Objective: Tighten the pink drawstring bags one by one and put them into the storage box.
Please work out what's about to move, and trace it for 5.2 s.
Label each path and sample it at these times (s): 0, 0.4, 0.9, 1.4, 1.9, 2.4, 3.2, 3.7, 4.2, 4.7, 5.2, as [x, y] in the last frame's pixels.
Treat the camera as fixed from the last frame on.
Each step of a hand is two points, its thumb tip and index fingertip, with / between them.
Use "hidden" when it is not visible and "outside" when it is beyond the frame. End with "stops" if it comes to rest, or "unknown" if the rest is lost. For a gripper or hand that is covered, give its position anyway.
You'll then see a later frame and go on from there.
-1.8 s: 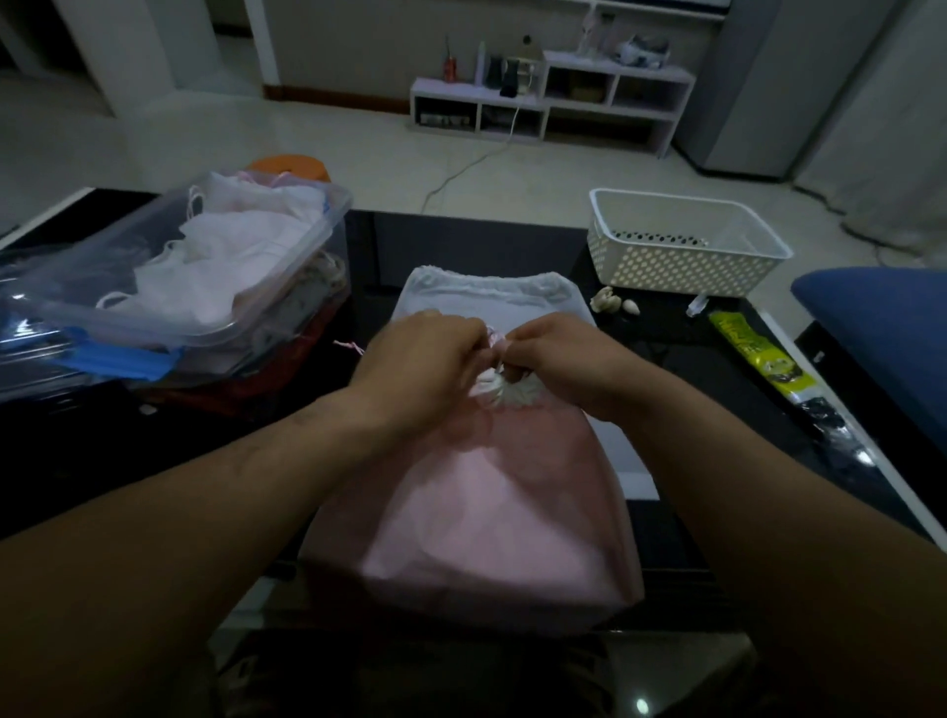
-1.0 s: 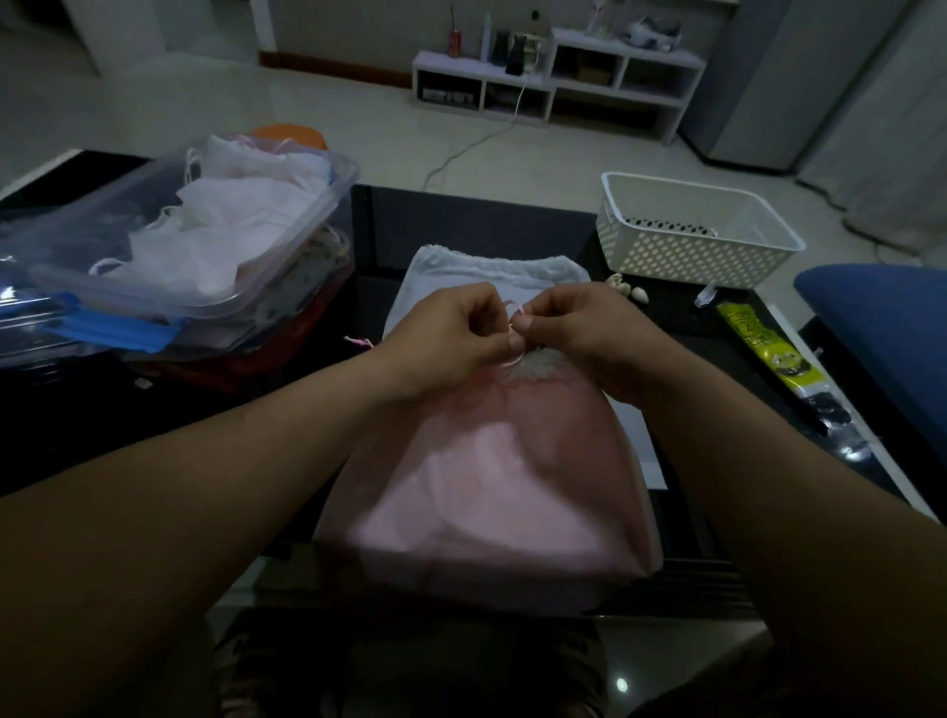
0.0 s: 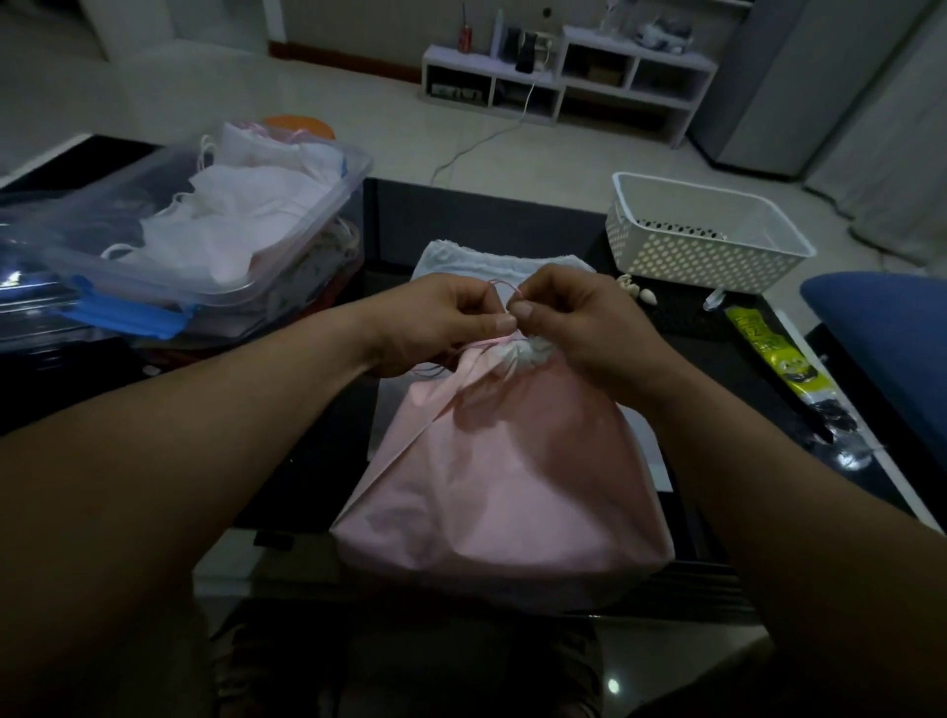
pink drawstring bag: [507, 477] [502, 467] [504, 466] [487, 433] [521, 363] [483, 383] [486, 388] [490, 256] [162, 164] [215, 184] [263, 155]
left hand: [512, 324]/[502, 333] [472, 313]/[451, 328] [486, 271]/[452, 283] [486, 270]/[472, 253] [508, 418]/[511, 367] [445, 329]/[449, 367] [410, 401]/[365, 348] [402, 275]/[421, 266] [174, 155]/[194, 173] [180, 257]/[184, 280] [192, 255]/[195, 270]
right hand: [520, 310]/[517, 313] [540, 307]/[538, 308] [543, 304]/[540, 311] [567, 284]/[559, 286] [558, 284]/[531, 249] [561, 409]/[528, 338] [560, 382]/[571, 381] [568, 201]/[573, 198] [188, 154]/[200, 134] [196, 236]/[200, 204] [156, 183]/[157, 187]

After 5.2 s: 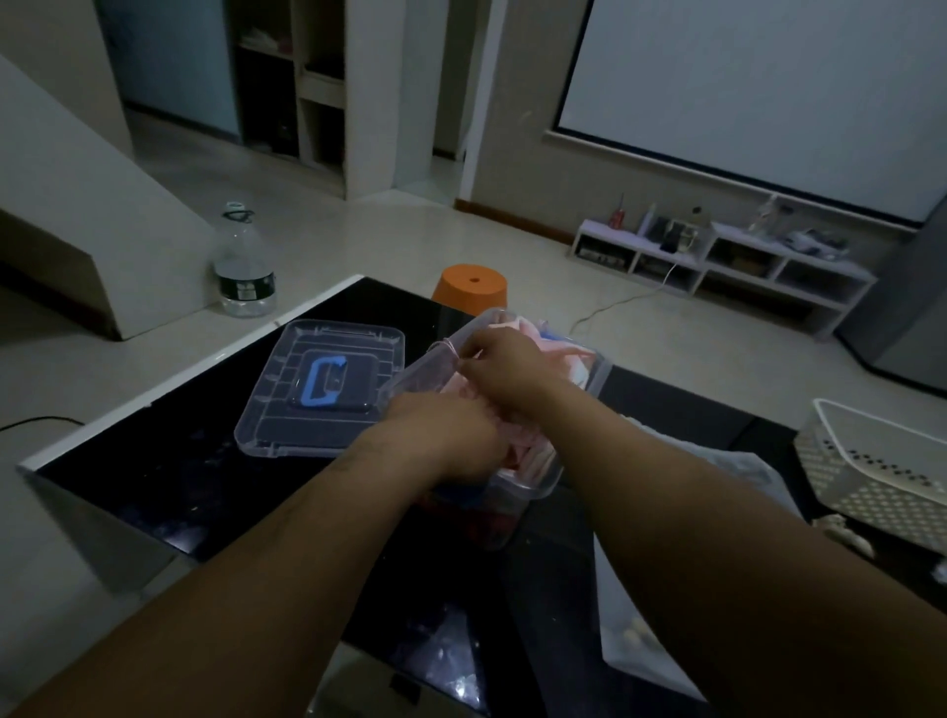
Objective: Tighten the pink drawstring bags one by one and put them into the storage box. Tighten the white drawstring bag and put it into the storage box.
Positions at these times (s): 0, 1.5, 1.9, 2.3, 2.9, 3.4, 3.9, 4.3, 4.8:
pink drawstring bag: [555, 363] [597, 421] stops
white drawstring bag: [639, 614] [727, 573] [728, 666] outside outside outside outside outside outside
left hand: [501, 441]/[488, 446] [653, 593]/[619, 512] [617, 565]/[596, 570] [626, 542]/[619, 553] [692, 487]/[706, 501] [633, 413]/[658, 444] [657, 419]/[646, 424] [858, 496]/[811, 495] outside
right hand: [460, 359]/[454, 360] [794, 600]/[829, 573] [845, 701]/[845, 703] [816, 632]/[814, 648] [889, 540]/[884, 558] outside outside outside outside/[898, 566]

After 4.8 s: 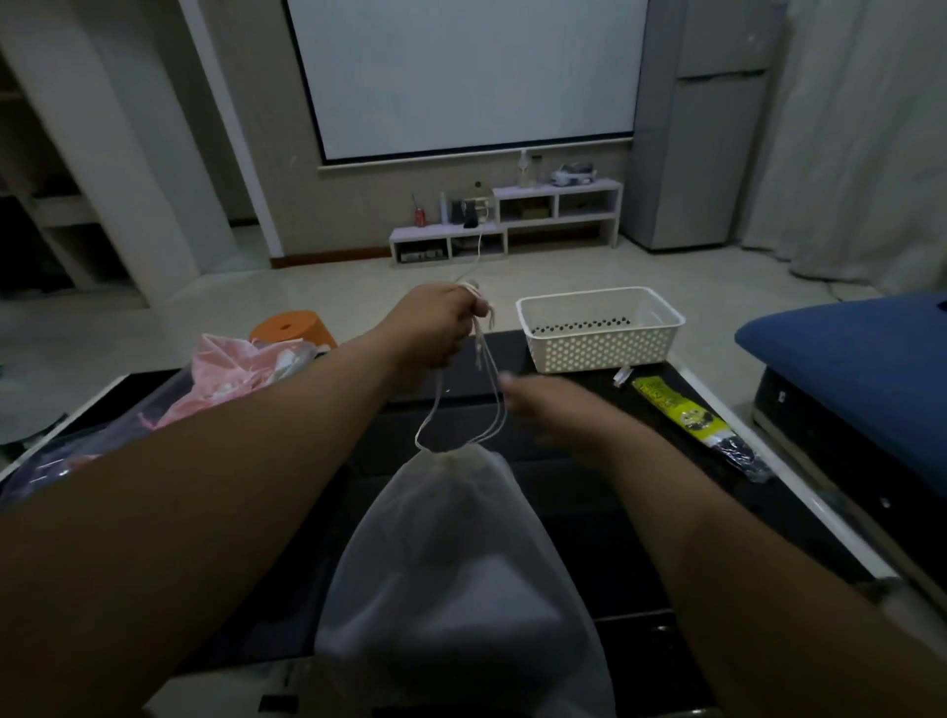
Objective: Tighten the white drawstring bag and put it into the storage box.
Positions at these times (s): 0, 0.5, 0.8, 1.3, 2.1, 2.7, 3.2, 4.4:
white drawstring bag: [462, 585] [447, 585] [436, 588] [430, 605] [421, 603] [432, 595] [436, 595] [458, 576]
left hand: [470, 296]/[487, 314] [426, 273]/[431, 277] [407, 284]/[408, 287] [362, 304]/[357, 304] [429, 442]/[439, 445] [417, 445]/[407, 467] [433, 458]/[430, 455] [401, 457]/[381, 477]
right hand: [499, 370]/[495, 393] [456, 414]/[437, 423] [442, 422]/[416, 428] [443, 453]/[440, 469] [430, 449]/[430, 469] [416, 444]/[419, 451] [427, 446]/[425, 446] [414, 430]/[414, 441]

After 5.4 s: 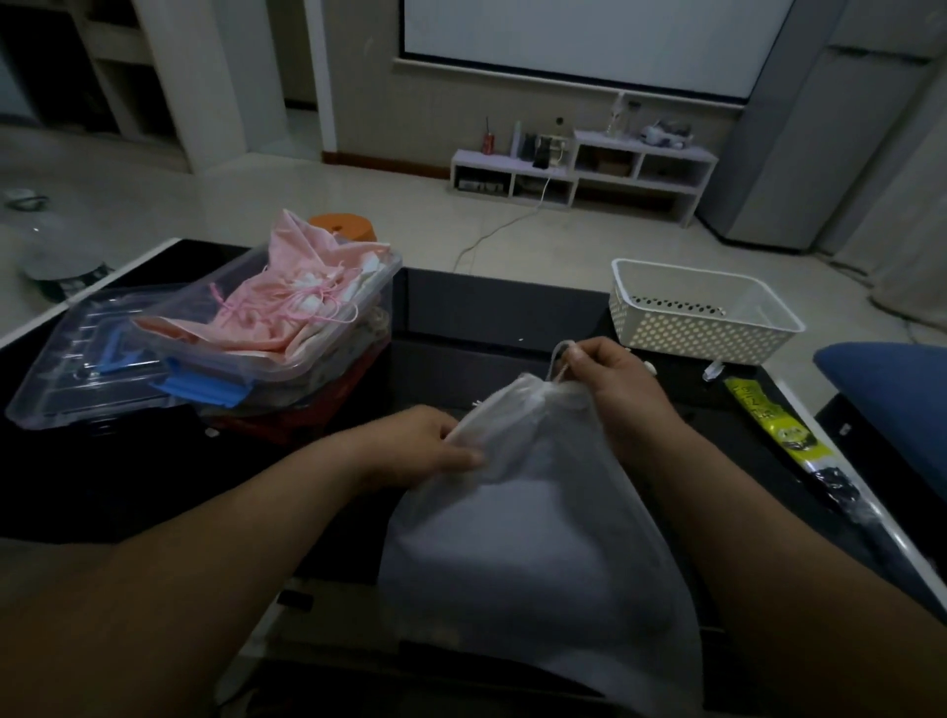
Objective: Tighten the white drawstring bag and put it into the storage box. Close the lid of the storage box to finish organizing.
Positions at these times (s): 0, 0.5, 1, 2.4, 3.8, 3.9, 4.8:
white drawstring bag: [533, 533] [534, 428] [502, 462] [176, 202] [116, 230] stops
clear lid with blue handle: [92, 358] [92, 358] [92, 358] [92, 358] [92, 358] [92, 358] [126, 290]
clear storage box with blue latches: [274, 333] [274, 333] [274, 333] [274, 333] [177, 334] [194, 336] [280, 339]
left hand: [487, 452]/[476, 469] [540, 548]/[543, 482] [489, 529]/[482, 527] [217, 244]/[178, 204] outside [23, 388]/outside [80, 327]/[102, 337]
right hand: [565, 342]/[556, 364] [580, 314]/[569, 317] [543, 516]/[529, 461] [320, 179]/[336, 115] [145, 252]/[148, 258] [175, 250]/[183, 263] [326, 221]/[321, 229]

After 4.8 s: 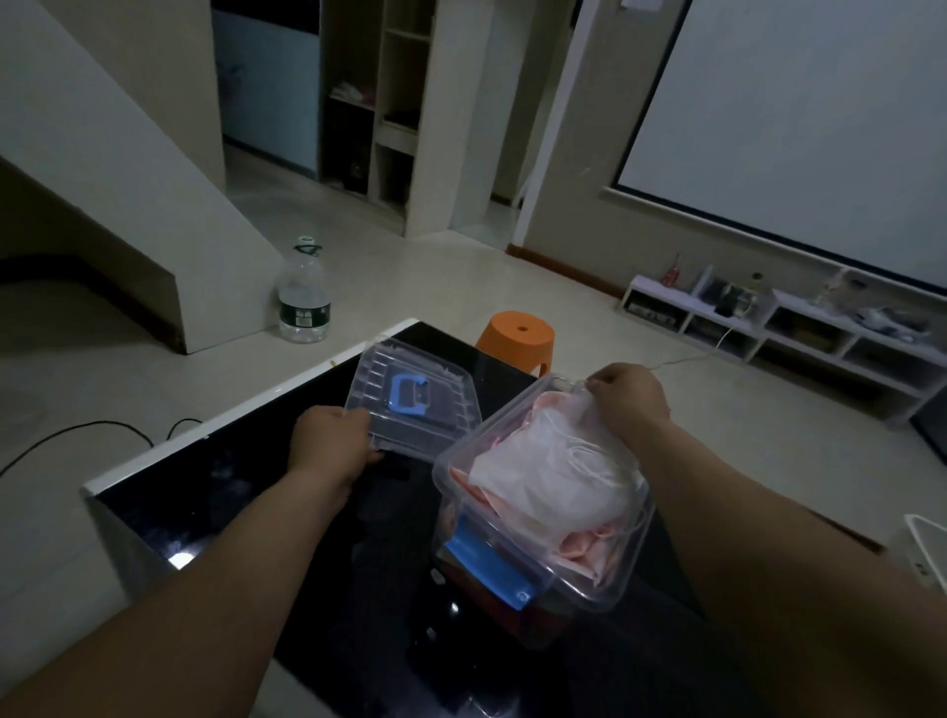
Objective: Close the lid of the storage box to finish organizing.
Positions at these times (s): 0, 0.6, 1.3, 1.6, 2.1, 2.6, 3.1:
white drawstring bag: [550, 474] [550, 474] [550, 474] [550, 474] [550, 485] [499, 464] [512, 453]
clear lid with blue handle: [414, 400] [570, 322] [551, 457] [556, 453] [532, 465] [514, 454] [546, 451]
clear storage box with blue latches: [545, 511] [562, 523] [562, 523] [545, 505] [533, 527] [508, 523] [529, 514]
left hand: [367, 422]/[377, 435] [546, 402]/[541, 355] [658, 626]/[658, 544] [647, 624]/[664, 554] [493, 447]/[479, 422] [419, 422]/[413, 452] [435, 406]/[423, 420]
right hand: [598, 379]/[587, 383] [633, 373]/[611, 391] [625, 406]/[626, 389] [625, 402]/[616, 401] [631, 462]/[632, 472] [627, 435]/[628, 472] [646, 471]/[659, 470]

